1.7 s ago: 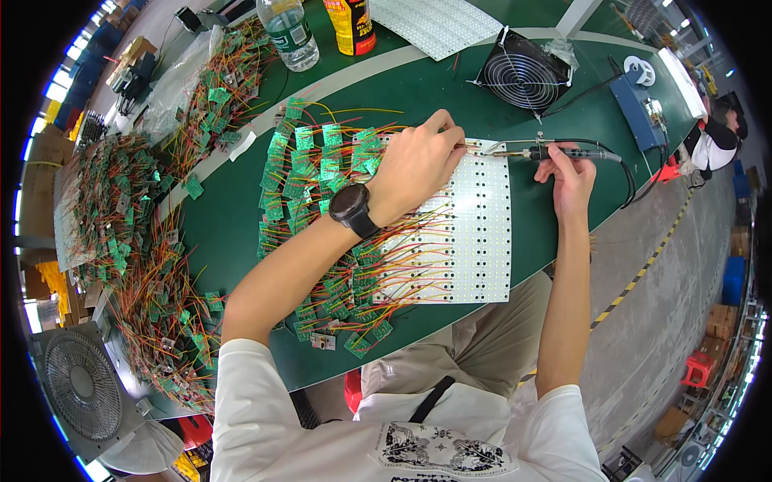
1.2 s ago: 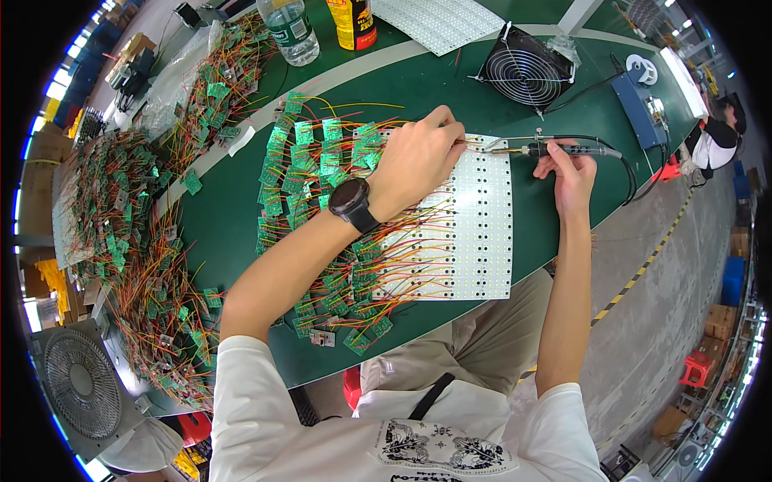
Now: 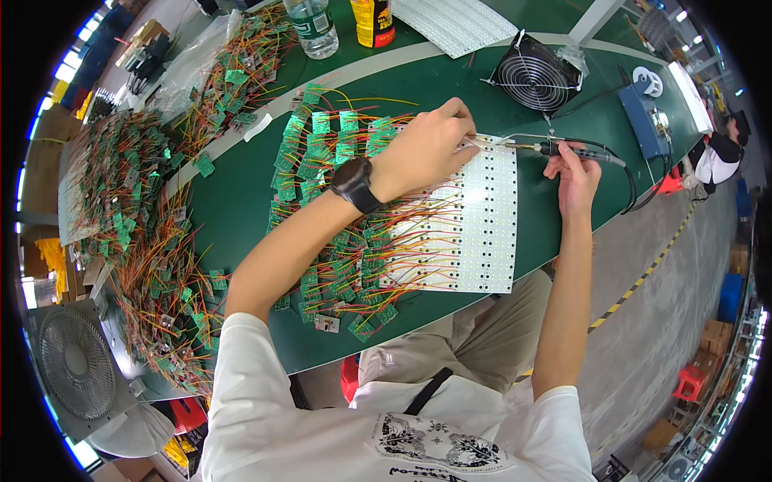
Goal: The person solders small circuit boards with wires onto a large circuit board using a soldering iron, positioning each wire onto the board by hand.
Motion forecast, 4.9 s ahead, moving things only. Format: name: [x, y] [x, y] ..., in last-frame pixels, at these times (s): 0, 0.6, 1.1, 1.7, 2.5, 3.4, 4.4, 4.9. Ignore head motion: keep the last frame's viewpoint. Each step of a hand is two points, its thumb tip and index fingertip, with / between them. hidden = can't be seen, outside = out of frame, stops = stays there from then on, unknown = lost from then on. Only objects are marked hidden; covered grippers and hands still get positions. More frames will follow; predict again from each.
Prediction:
small green circuit board with wires: hidden hidden [221, 284] [265, 217] [450, 172] hidden hidden hidden
left hand: [473, 148]/[467, 136] [269, 185]/[277, 167] [224, 283]/[224, 272] [241, 211]/[255, 200] [482, 147]/[479, 150] [465, 156]/[460, 154] stops

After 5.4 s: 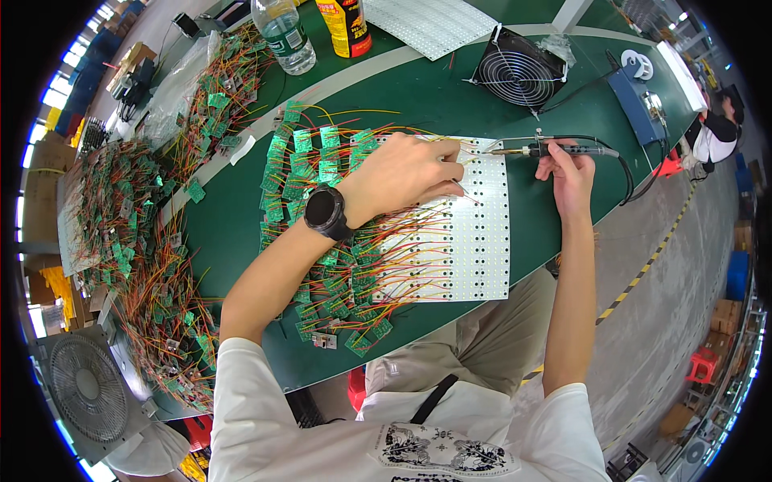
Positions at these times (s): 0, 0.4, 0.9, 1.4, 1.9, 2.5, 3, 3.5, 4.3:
soldering iron: [555, 149] [554, 150] [551, 152] [555, 153] [551, 152] [555, 151] [557, 142] [560, 139] [559, 133]
left hand: [458, 191]/[449, 179] [462, 170]/[454, 160] [447, 167]/[441, 161] [451, 167]/[445, 161] [449, 168]/[443, 161] [450, 169]/[443, 161] [383, 103]/[388, 89] [206, 310]/[198, 306] [268, 352]/[255, 348]
right hand: [554, 145]/[546, 140] [552, 145]/[545, 142] [549, 148]/[541, 146] [548, 149]/[541, 146] [545, 149]/[539, 147] [552, 147]/[545, 143] [555, 137]/[550, 135] [555, 131]/[549, 132] [551, 126]/[547, 127]

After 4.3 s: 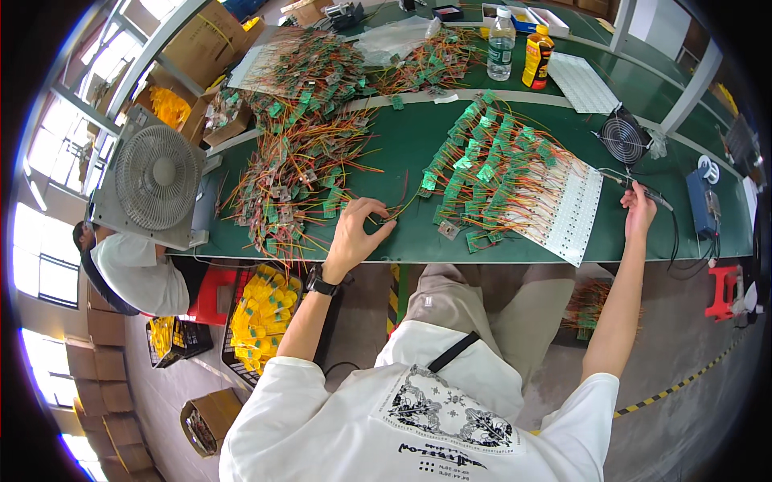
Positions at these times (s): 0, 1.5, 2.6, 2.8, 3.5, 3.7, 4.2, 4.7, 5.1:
small green circuit board with wires: [376, 218] [373, 205] [397, 210] [400, 205] [524, 140] [567, 139] [576, 160] hidden hidden
left hand: [389, 223]/[383, 214] [373, 195]/[376, 182] [403, 212]/[404, 207] [411, 209]/[411, 203] [551, 142]/[545, 138] [587, 139]/[583, 135] [592, 167]/[587, 162] [578, 173]/[576, 166] [602, 157]/[602, 163]

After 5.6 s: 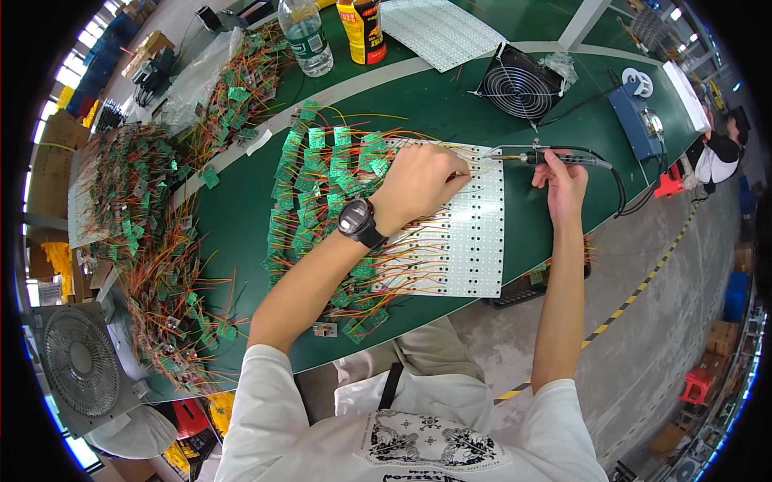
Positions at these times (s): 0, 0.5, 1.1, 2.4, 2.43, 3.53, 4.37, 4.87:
left hand: [463, 178]/[460, 176] [453, 180]/[449, 180] [450, 181]/[447, 181] [455, 177]/[448, 176] [455, 177]/[447, 175] [461, 162]/[472, 145] [453, 179]/[449, 176] [454, 185]/[448, 180]

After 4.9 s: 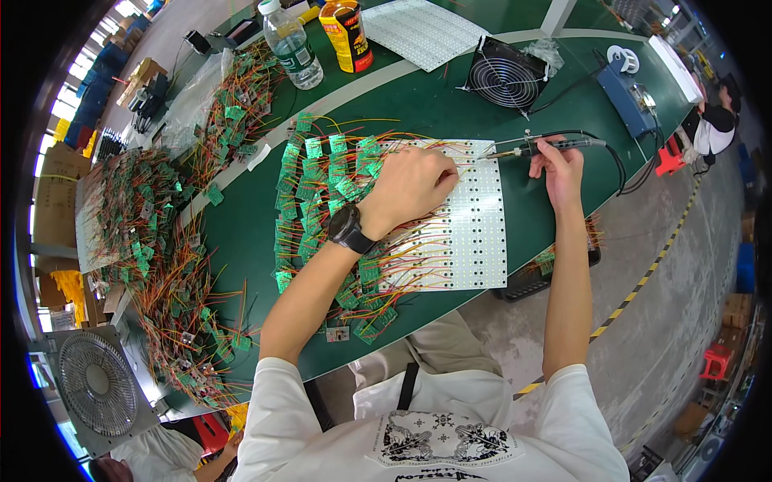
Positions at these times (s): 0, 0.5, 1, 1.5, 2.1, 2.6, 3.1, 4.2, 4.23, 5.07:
soldering iron: [549, 146] [548, 146] [548, 146] [548, 163] [547, 164] [546, 164] [549, 163] [547, 150] [546, 152] [551, 147]

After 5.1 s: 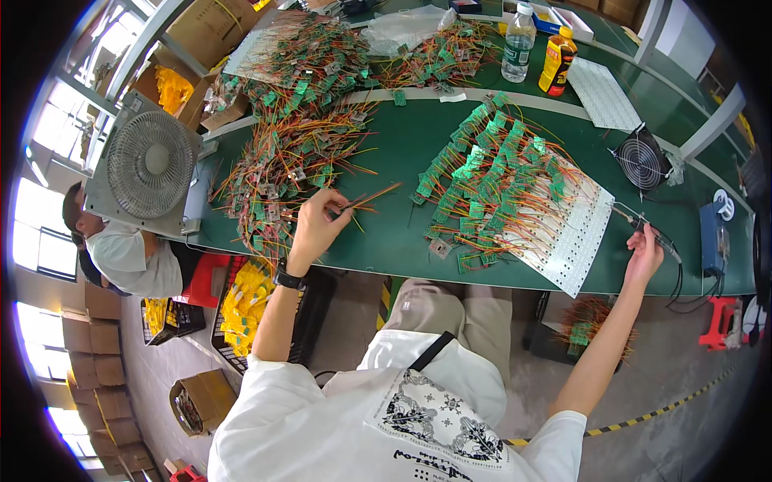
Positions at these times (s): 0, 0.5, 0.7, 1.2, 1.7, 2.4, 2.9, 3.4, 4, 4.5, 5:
small green circuit board with wires: [332, 213] [369, 217] [375, 218] [407, 229] [510, 222] hidden hidden hidden hidden hidden hidden
left hand: [350, 210]/[345, 200] [361, 205]/[364, 205] [367, 208]/[373, 203] [402, 213]/[406, 214] [533, 224]/[538, 217] [586, 212]/[584, 209] [582, 216]/[579, 213] [579, 210]/[571, 210] [579, 209]/[569, 210] [581, 211]/[571, 209] [584, 240]/[577, 226]

